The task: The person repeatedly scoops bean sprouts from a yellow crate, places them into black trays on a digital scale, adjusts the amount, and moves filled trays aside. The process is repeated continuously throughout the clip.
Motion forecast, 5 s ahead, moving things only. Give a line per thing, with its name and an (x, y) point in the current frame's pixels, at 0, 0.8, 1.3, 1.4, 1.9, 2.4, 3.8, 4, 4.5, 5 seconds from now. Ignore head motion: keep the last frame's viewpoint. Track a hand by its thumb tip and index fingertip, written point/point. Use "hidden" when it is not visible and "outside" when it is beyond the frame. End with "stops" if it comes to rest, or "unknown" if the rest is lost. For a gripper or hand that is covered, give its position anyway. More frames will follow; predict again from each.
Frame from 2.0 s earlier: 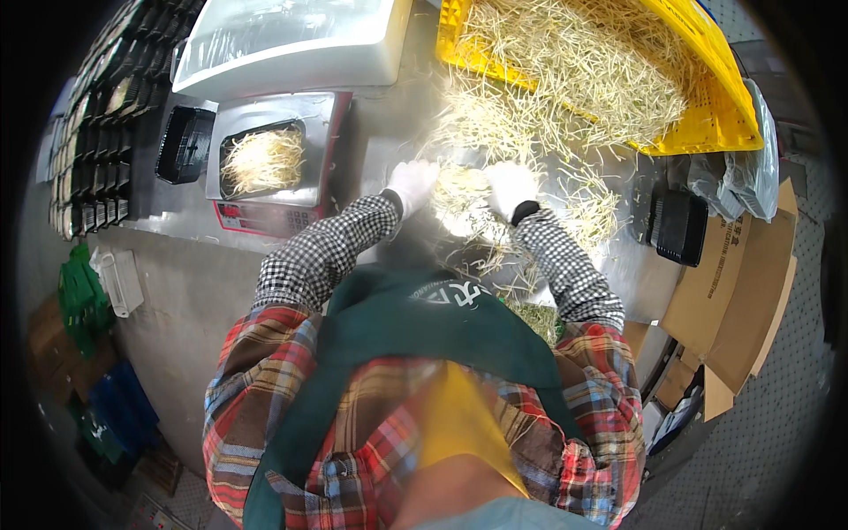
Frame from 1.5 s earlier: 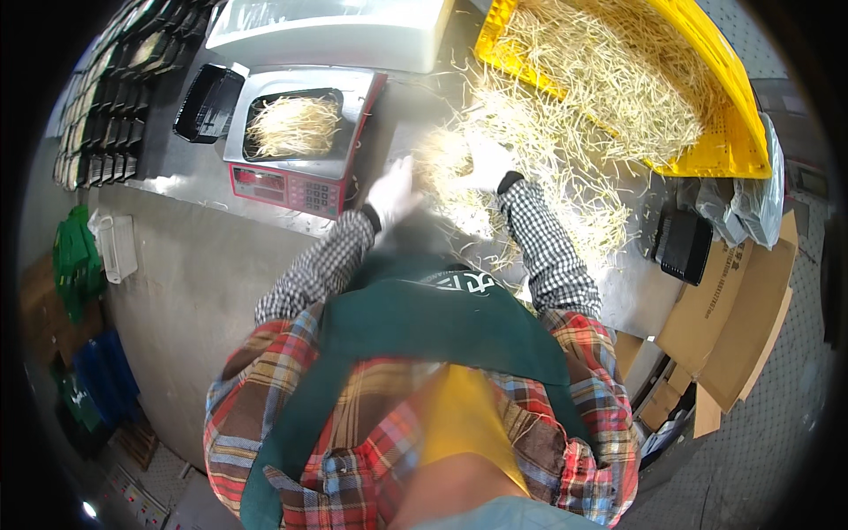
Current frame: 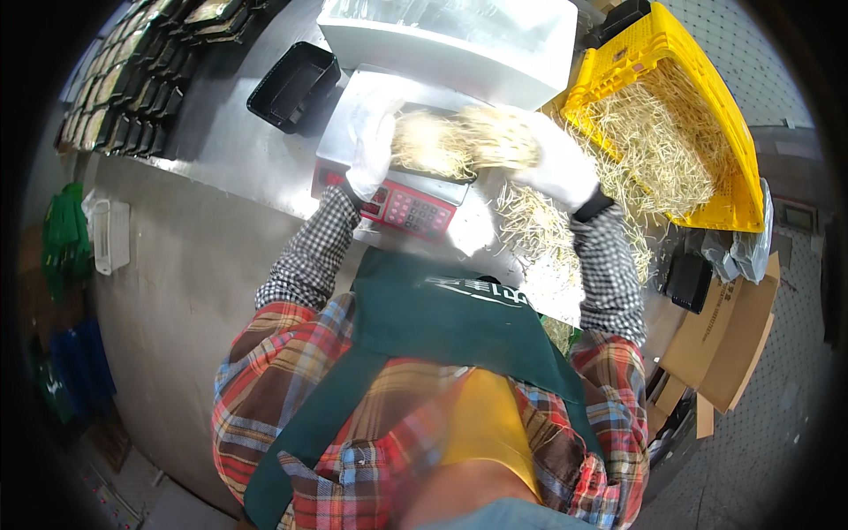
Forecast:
bunch of bean sprouts: (496, 138) (449, 150) (453, 150) (449, 148) (426, 143) stops
left hand: (399, 122)/(396, 93) (427, 161)/(433, 111) (428, 161)/(434, 110) (423, 169)/(428, 108) (418, 169)/(415, 103) (396, 165)/(404, 99) (399, 175)/(407, 112) (340, 139)/(337, 98) (294, 134)/(268, 108) (422, 164)/(408, 100)
right hand: (508, 166)/(507, 118) (483, 147)/(487, 119) (539, 168)/(535, 146) (554, 191)/(560, 151) (416, 139)/(417, 120) (468, 184)/(490, 126) (509, 164)/(511, 145) (495, 193)/(519, 164) (459, 165)/(492, 101) (446, 155)/(459, 113)

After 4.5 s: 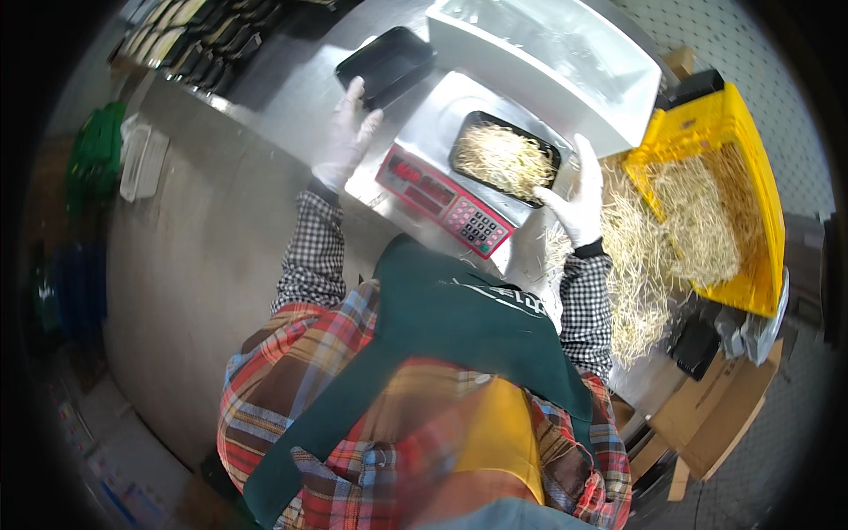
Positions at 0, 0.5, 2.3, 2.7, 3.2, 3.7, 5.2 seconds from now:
clear plastic lid: hidden hidden hidden hidden (621, 81) (493, 114) (503, 160)
bunch of bean sprouts: (505, 158) (510, 161) (523, 169) (507, 159) (507, 159) (507, 159) (510, 168)
left hand: (381, 114)/(360, 81) (499, 181)/(504, 116) (510, 160)/(522, 133) (355, 140)/(355, 131) (415, 69)/(408, 41) (404, 97)/(422, 94) (505, 157)/(501, 122)
right hand: (534, 191)/(578, 141) (523, 178)/(544, 142) (579, 144)/(581, 129) (595, 82)/(603, 73) (652, 79)/(648, 66) (550, 181)/(552, 158) (542, 155)/(545, 153)

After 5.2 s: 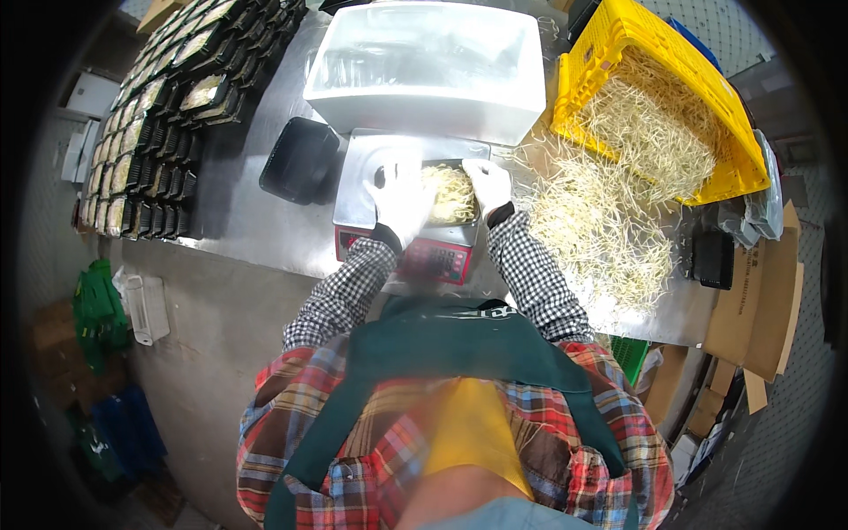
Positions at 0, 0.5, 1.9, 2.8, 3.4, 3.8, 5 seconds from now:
black plastic tray: (429, 193) (434, 196) (199, 88) stops
black plastic tray: (299, 159) (299, 159) (299, 159) (300, 153) (403, 173) stops
clear plastic lid: (429, 192) (435, 194) (196, 88) (194, 79) stops
bunch of bean sprouts: (444, 193) (438, 196) (204, 85) hidden hidden hidden hidden
bunch of bean sprouts: hidden hidden hidden (562, 218) (557, 209) (559, 189) (546, 212)
left hand: (432, 188)/(414, 158) (404, 171)/(381, 155) (177, 104)/(180, 105) (319, 162)/(316, 155) (423, 190)/(417, 148) (546, 192)/(558, 150) (521, 195)/(522, 179)
right hand: (467, 166)/(471, 161) (469, 183)/(474, 181) (382, 175)/(390, 157) (526, 256)/(541, 240) (555, 228)/(582, 189) (565, 204)/(572, 167) (568, 221)/(563, 196)

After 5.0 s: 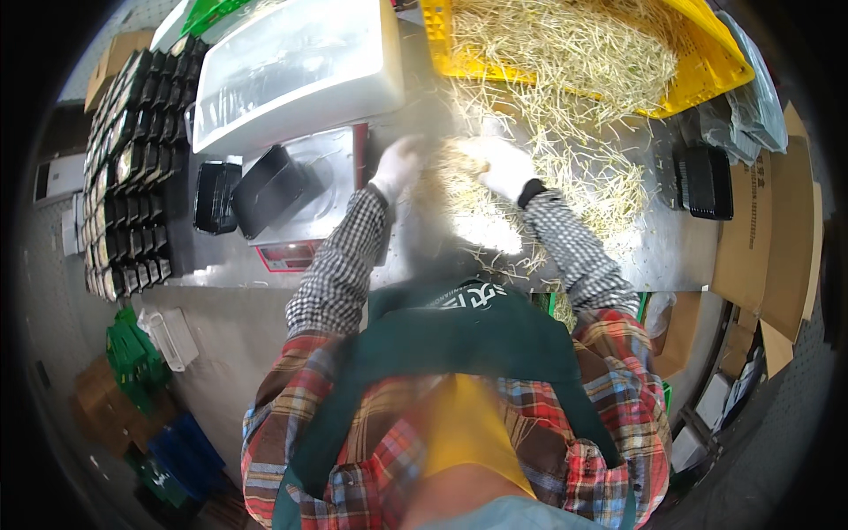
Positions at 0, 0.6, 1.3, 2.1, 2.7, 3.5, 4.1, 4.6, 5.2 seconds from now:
black plastic tray: (269, 191) (268, 192) (462, 168) (472, 198) (471, 204) (331, 186) (257, 217) (263, 202) (269, 230)
bunch of bean sprouts: (453, 170) (428, 179) (508, 148) (482, 199) (469, 205) (331, 190) (254, 221) (260, 204) (267, 224)
left hand: (420, 159)/(423, 140) (302, 195)/(264, 185) (422, 178)/(416, 139) (477, 218)/(475, 180) (434, 209)/(433, 179) (298, 236)/(296, 207) (236, 259)/(233, 240) (238, 254)/(234, 231) (255, 270)/(247, 254)
right hand: (482, 172)/(469, 145) (447, 189)/(439, 148) (521, 177)/(504, 132) (507, 212)/(513, 182) (507, 193)/(505, 183) (416, 190)/(419, 158) (443, 180)/(454, 166) (491, 159)/(489, 139) (456, 137)/(454, 130)

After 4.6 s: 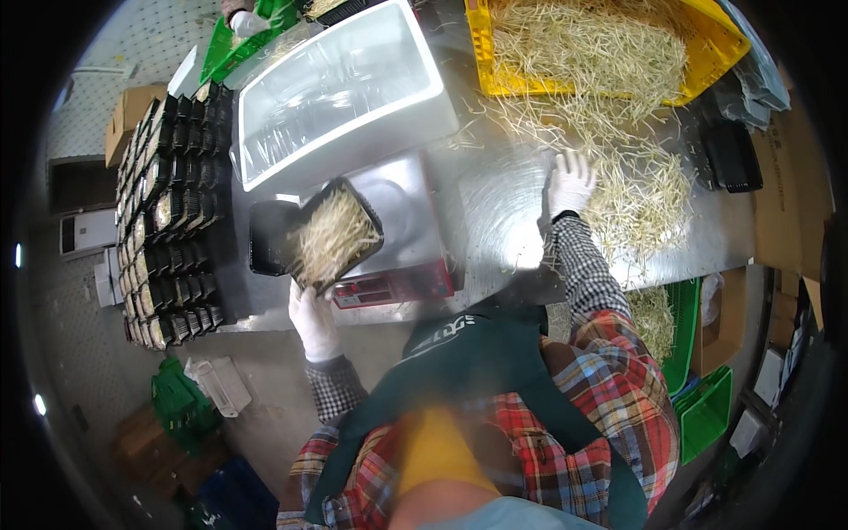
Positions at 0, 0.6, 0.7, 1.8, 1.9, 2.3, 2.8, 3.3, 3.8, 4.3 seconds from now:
black plastic tray: (333, 236) (341, 265) (353, 243) (319, 226) (317, 234) (301, 265) (318, 245) (336, 219) (402, 208) (469, 210)
bunch of bean sprouts: (334, 236) (343, 261) (357, 240) (321, 230) (319, 238) (302, 269) (320, 251) (339, 226) (404, 214) (461, 216)
left hand: (312, 291)/(304, 267) (332, 306)/(320, 290) (339, 284)/(330, 267) (310, 284)/(300, 263) (309, 291)/(299, 271) (295, 323)/(284, 301) (295, 296)/(289, 275) (305, 274)/(303, 248) (367, 256)/(363, 231) (427, 242)/(424, 210)
right hand: (546, 171)/(541, 152) (509, 154)/(505, 148) (498, 137)/(490, 122) (534, 213)/(534, 190) (487, 243)/(482, 200) (495, 237)/(495, 228) (409, 316)/(390, 308) (474, 248)/(471, 231) (522, 210)/(530, 185) (494, 215)/(488, 191)

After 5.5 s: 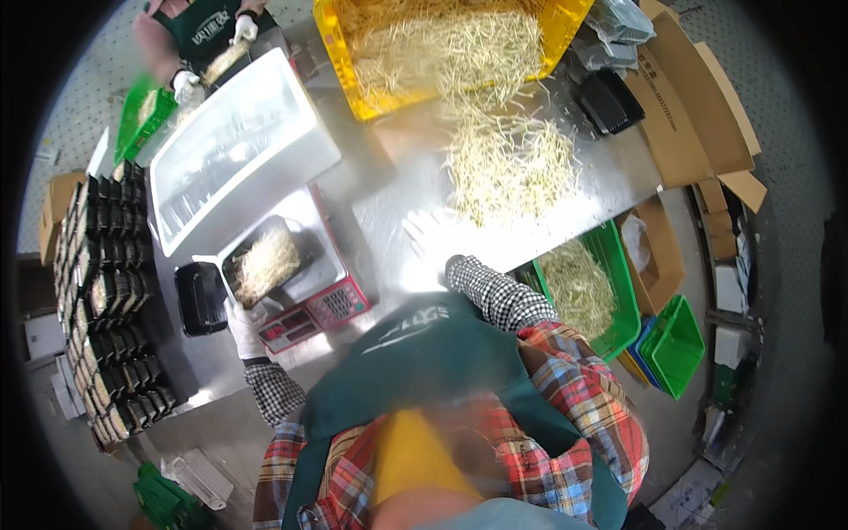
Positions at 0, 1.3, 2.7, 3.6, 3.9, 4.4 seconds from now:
bunch of bean sprouts: hidden (378, 56) (416, 154) (423, 151) (450, 141) (440, 228)
left hand: (239, 304)/(228, 297) (306, 36)/(298, 36) (400, 190)/(381, 134) (400, 167)/(395, 136) (403, 164)/(395, 136) (438, 253)/(405, 207)
right hand: (418, 238)/(412, 221) (372, 52)/(364, 41) (454, 147)/(416, 106) (448, 161)/(432, 127) (482, 143)/(468, 124) (471, 238)/(433, 195)

